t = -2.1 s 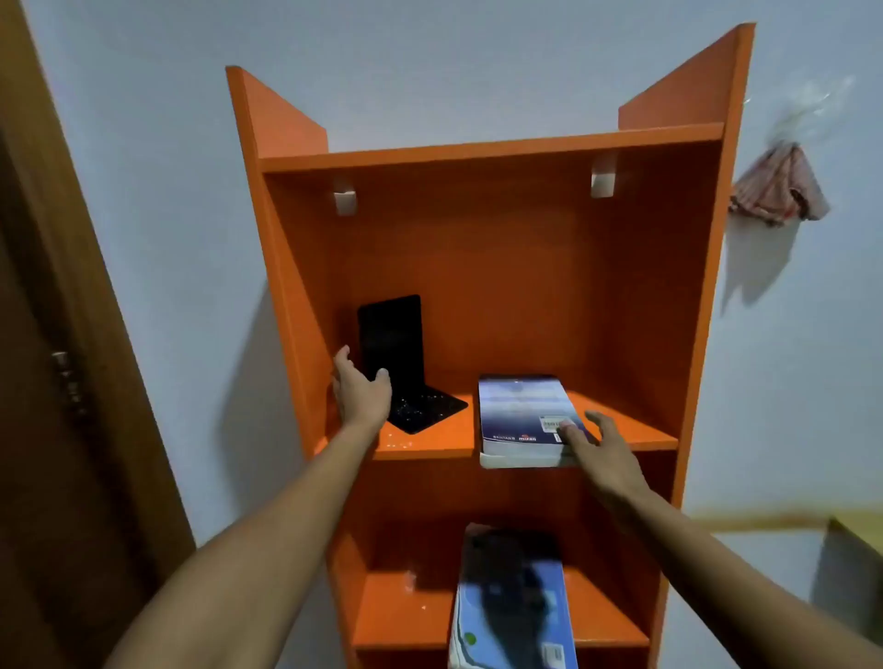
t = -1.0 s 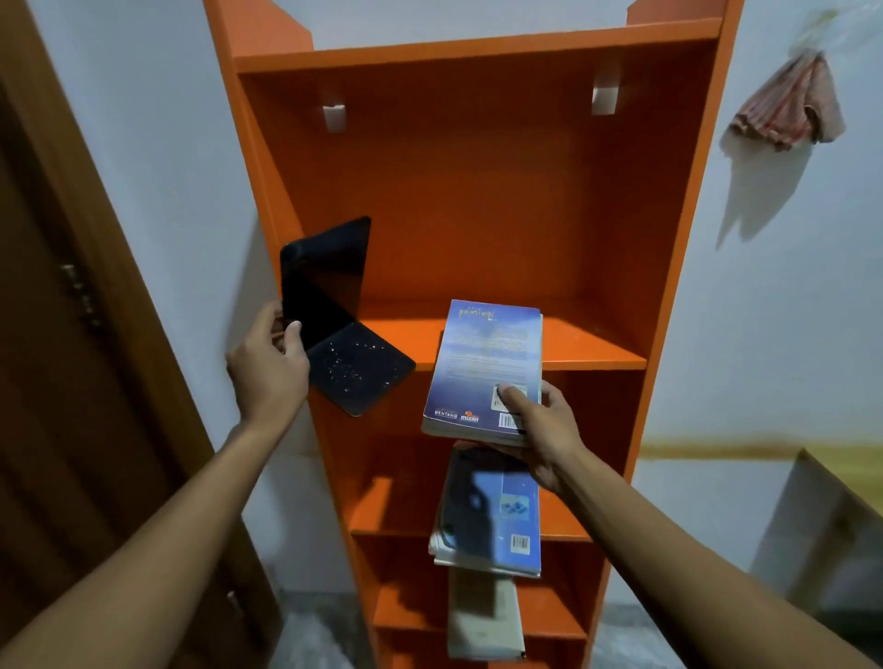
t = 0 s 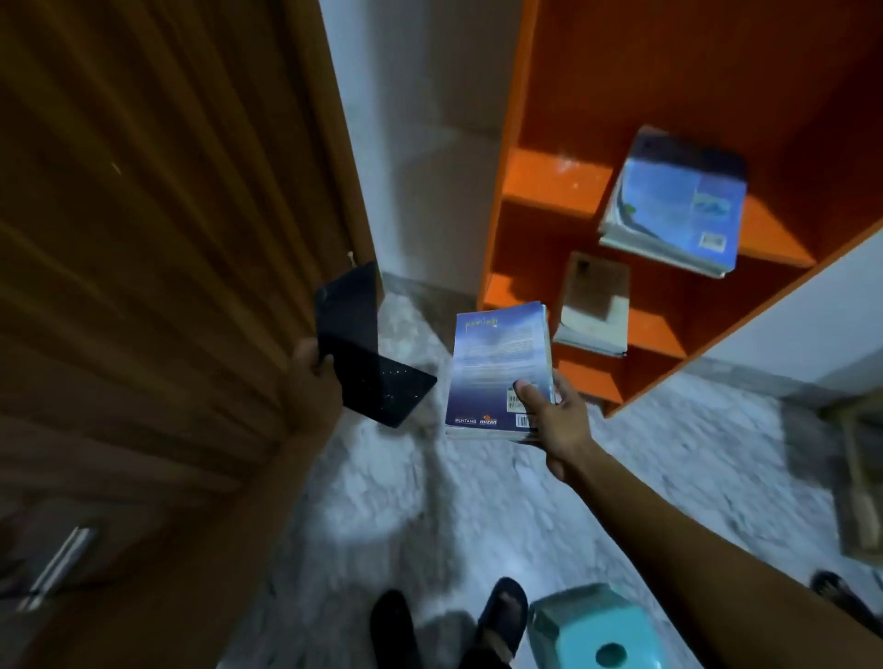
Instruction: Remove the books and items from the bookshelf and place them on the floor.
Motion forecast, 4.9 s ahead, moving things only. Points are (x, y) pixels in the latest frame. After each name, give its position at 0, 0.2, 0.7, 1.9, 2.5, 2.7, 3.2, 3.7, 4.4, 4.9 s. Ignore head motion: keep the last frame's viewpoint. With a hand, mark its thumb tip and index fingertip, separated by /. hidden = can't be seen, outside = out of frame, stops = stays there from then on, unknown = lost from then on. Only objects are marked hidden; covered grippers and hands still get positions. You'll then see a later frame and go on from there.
black metal bookend: (366, 355) (382, 400) (414, 448) (440, 461) stops
purple-blue paperback book: (499, 371) (482, 409) (478, 465) (482, 480) (482, 480) (482, 480) (482, 480) (482, 480) hidden hidden
stack of worn blue textbooks: (679, 200) (679, 200) (679, 200) (679, 200) (679, 200) (661, 205) (647, 254) (600, 360) (521, 449) (489, 477)
thick beige book: (593, 303) (593, 303) (593, 303) (593, 303) (593, 303) (591, 308) (572, 329) (536, 382) (489, 487) (473, 516)
left hand: (330, 354)/(329, 349) (359, 403)/(349, 395) (396, 452)/(395, 453) (434, 377)/(431, 354) (579, 318)/(559, 296) (582, 326)/(554, 304) (561, 351)/(543, 339) (511, 395)/(507, 387) (475, 483)/(475, 479) (443, 451)/(444, 452)
right hand: (518, 385)/(526, 369) (497, 420)/(506, 412) (489, 472)/(495, 469) (540, 392)/(553, 387) (720, 258)/(727, 256) (697, 252)/(721, 241) (642, 282)/(644, 277) (614, 381)/(624, 373) (541, 464)/(544, 455) (501, 496)/(506, 488)

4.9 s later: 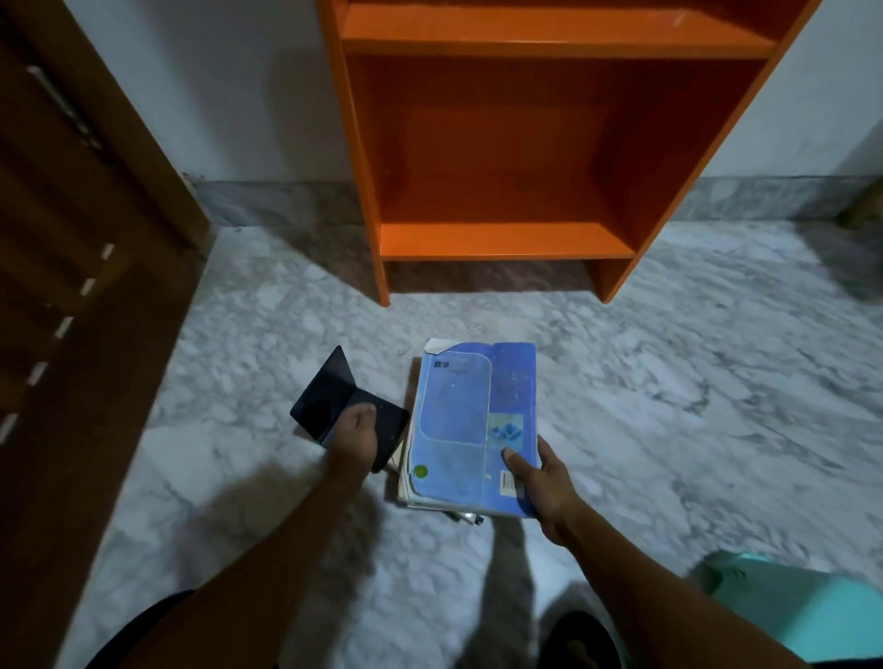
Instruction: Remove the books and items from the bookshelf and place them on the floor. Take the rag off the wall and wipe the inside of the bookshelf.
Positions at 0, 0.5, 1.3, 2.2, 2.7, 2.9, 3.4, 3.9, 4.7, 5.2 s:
left hand: (370, 414)/(373, 417) (433, 370)/(428, 348) unknown
right hand: (505, 456)/(508, 439) (522, 400)/(558, 379) unknown

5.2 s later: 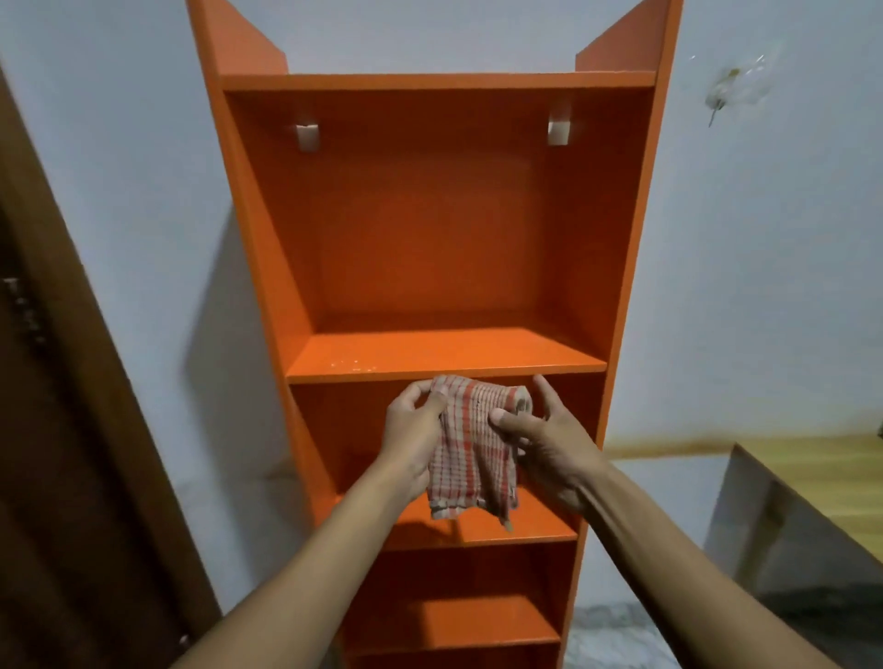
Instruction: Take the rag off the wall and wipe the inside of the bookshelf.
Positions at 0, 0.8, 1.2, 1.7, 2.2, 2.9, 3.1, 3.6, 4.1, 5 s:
red checked rag: (475, 447) (436, 429) (433, 434) (441, 419) (438, 423) (541, 332) (525, 328) (406, 384) (524, 322) (419, 319)
left hand: (446, 386)/(456, 388) (402, 374)/(414, 378) (396, 379)/(391, 372) (416, 385)/(409, 387) (426, 357)/(431, 359) (387, 365)/(383, 344) (372, 366)/(359, 349) (355, 370)/(355, 356) (345, 372)/(344, 358) (338, 373)/(329, 356)
right hand: (487, 422)/(528, 373) (456, 394)/(443, 395) (453, 406)/(469, 391) (461, 385)/(456, 373) (440, 393)/(426, 394) (530, 339)/(535, 321) (515, 329)/(517, 321) (419, 383)/(391, 371) (515, 324)/(524, 325) (424, 327)/(402, 306)

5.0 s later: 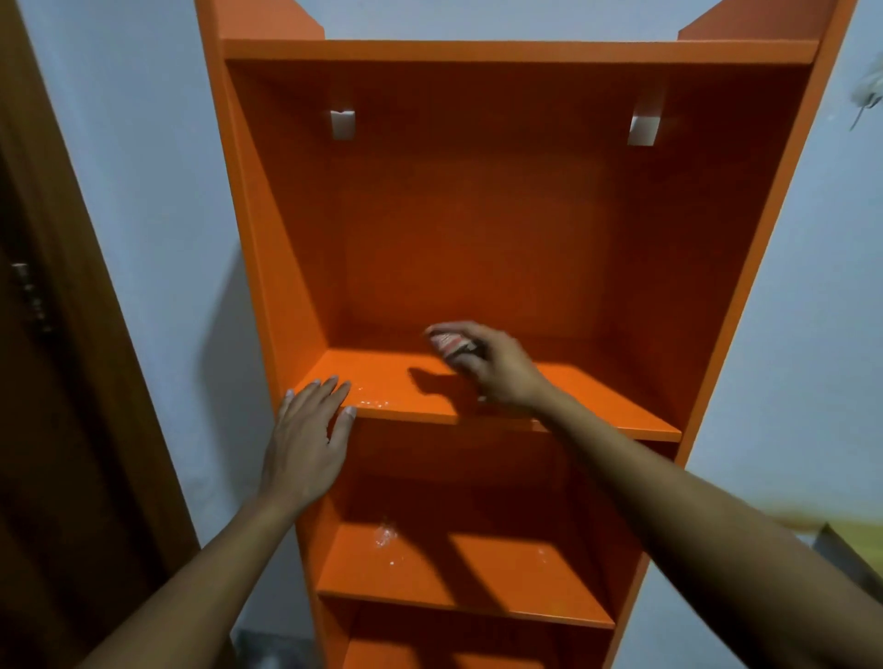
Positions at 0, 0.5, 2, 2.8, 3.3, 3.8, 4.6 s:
red checked rag: (454, 346) (534, 337) (355, 335) (300, 403) (383, 422) (579, 450) (536, 557)
left hand: (351, 407)/(346, 381) (360, 414)/(350, 383) (290, 446)/(277, 382) (245, 428)/(255, 357) (294, 483)/(303, 433) (424, 554)/(439, 513) (426, 595)/(401, 571)
right hand: (457, 361)/(434, 334) (524, 344)/(520, 342) (355, 341)/(363, 356) (323, 424)/(293, 400) (416, 451)/(390, 443) (599, 459)/(579, 452) (521, 572)/(534, 541)

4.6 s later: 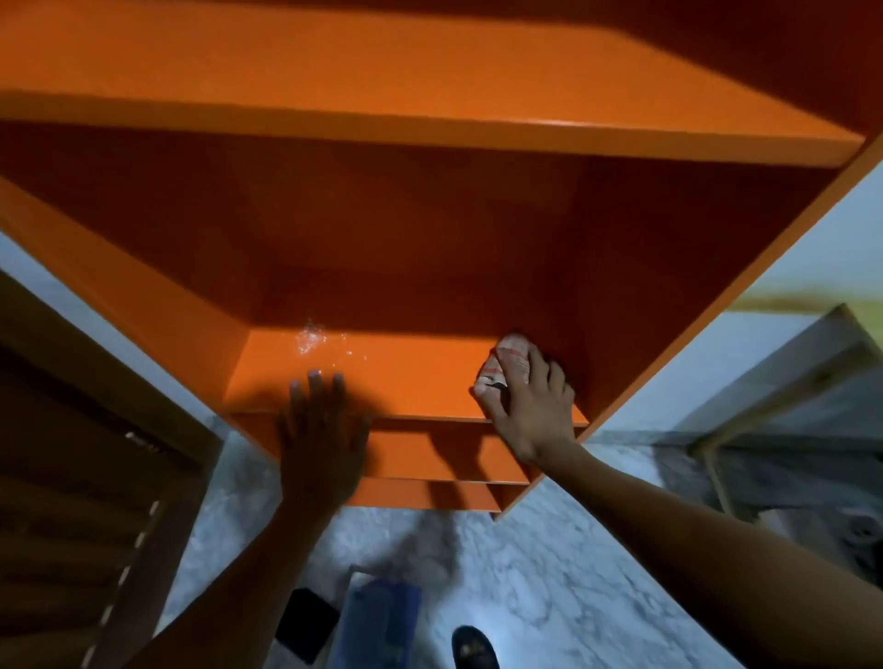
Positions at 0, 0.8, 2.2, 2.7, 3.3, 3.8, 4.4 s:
red checked rag: (504, 366) (527, 330) (356, 344) (310, 384) (283, 308) (245, 405) (325, 445)
left hand: (364, 414)/(336, 388) (371, 416)/(338, 386) (299, 418)/(274, 392) (237, 460)/(208, 414) (240, 455)/(204, 409) (214, 451)/(207, 406) (243, 476)/(230, 434)
right hand: (483, 384)/(503, 347) (523, 341)/(515, 331) (345, 352)/(351, 333) (305, 382)/(296, 374) (271, 316)/(286, 296) (265, 423)/(238, 392) (344, 446)/(325, 444)

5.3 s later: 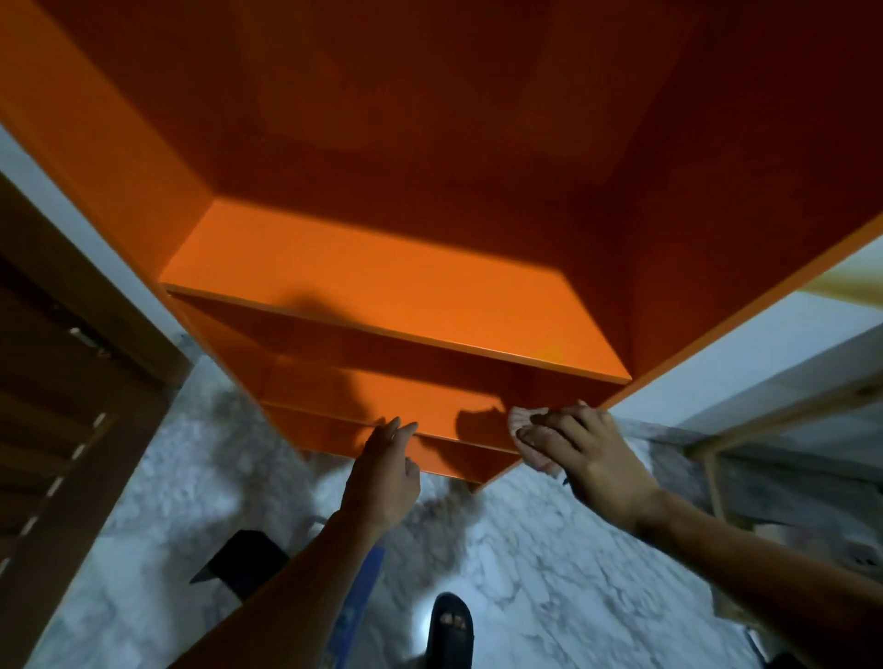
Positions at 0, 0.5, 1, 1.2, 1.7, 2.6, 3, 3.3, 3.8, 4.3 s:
red checked rag: (533, 436) (488, 391) (383, 441) (431, 388) (427, 371) (420, 328) (349, 371) (327, 408) (337, 316) (279, 373)
left hand: (407, 454)/(410, 417) (389, 411)/(379, 386) (359, 402)/(347, 368) (354, 408)/(348, 377) (346, 409)/(329, 379) (317, 421)/(302, 389) (307, 423)/(300, 392) (275, 430)/(250, 400) (265, 422)/(245, 394) (254, 421)/(241, 387)
right hand: (570, 449)/(530, 425) (490, 390)/(480, 383) (401, 453)/(378, 424) (440, 401)/(426, 377) (416, 378)/(422, 367) (415, 340)/(418, 321) (346, 378)/(345, 374) (348, 406)/(315, 403) (330, 322)/(328, 317) (280, 384)/(275, 361)

